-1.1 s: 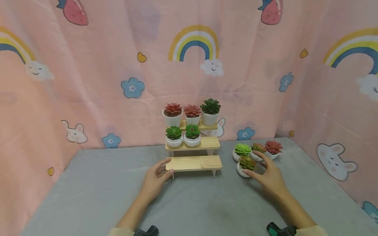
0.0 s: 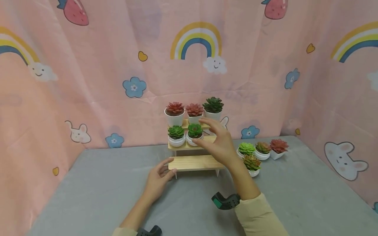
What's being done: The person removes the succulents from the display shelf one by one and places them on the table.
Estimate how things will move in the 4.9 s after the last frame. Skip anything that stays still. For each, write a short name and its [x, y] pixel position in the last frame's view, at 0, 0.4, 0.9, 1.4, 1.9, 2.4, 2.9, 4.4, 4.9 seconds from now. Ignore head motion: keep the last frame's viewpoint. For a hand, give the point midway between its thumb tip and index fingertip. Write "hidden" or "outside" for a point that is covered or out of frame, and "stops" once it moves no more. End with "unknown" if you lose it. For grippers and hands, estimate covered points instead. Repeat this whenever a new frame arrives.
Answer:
green succulent in round white pot: [195, 134] [195, 134] [194, 135] [195, 135] [197, 132] [216, 133] [253, 140] [273, 165] [271, 167]
right hand: [201, 130] [197, 136] [197, 135] [198, 135] [202, 133] [221, 135] [258, 142] [278, 166] [275, 168]

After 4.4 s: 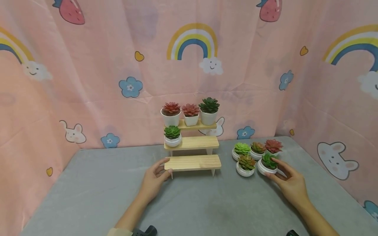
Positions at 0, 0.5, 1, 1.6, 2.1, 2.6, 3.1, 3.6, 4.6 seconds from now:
right hand: [273, 165] [270, 167] [270, 166] [270, 166] [270, 166] [271, 165] [272, 164] [273, 164] [240, 130]

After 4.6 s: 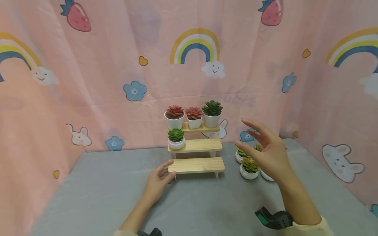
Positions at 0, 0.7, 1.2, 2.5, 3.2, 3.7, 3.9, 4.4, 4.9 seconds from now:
green succulent in round white pot: [176, 139] [176, 139] [176, 139] [176, 138] [176, 138] [177, 138] [176, 138] [182, 136] [214, 140]
right hand: [243, 133] [192, 126] [178, 139] [181, 140] [180, 139] [181, 138] [181, 138] [188, 138] [220, 142]

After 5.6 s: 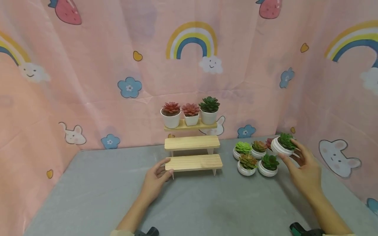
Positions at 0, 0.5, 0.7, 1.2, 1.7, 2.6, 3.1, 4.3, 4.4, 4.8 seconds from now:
green succulent in round white pot: [283, 145] [286, 158] [285, 160] [285, 162] stops
dark green succulent in tall white pot: [209, 110] [209, 110] [209, 110] [209, 110] [209, 110] [209, 110] [209, 110] [214, 115] [215, 116] [224, 121]
right hand: [287, 147] [290, 158] [288, 160] [288, 160] [294, 151] [234, 117] [215, 109] [217, 111] [219, 111] [229, 118]

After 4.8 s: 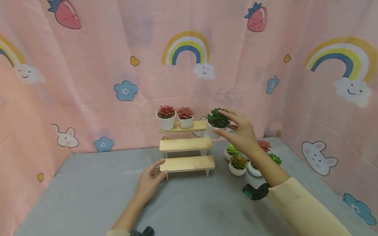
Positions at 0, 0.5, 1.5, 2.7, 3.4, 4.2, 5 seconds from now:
dark green succulent in tall white pot: [217, 123] [237, 143] [243, 174] [242, 177] [242, 177] [246, 174] [249, 173]
right hand: [222, 121] [242, 139] [249, 171] [247, 176] [246, 177] [249, 173] [252, 172]

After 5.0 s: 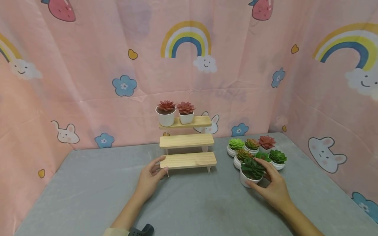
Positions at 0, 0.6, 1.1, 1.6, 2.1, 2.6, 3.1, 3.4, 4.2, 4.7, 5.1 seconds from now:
pink succulent in square white pot: [186, 112] [186, 112] [186, 112] [186, 112] [186, 112] [186, 112] [186, 113] [186, 114] [201, 125] [248, 138] [283, 155]
right hand: [254, 169] [254, 168] [256, 163] [250, 144] [212, 121] [192, 109] [186, 109] [186, 111] [202, 122] [250, 135] [287, 153]

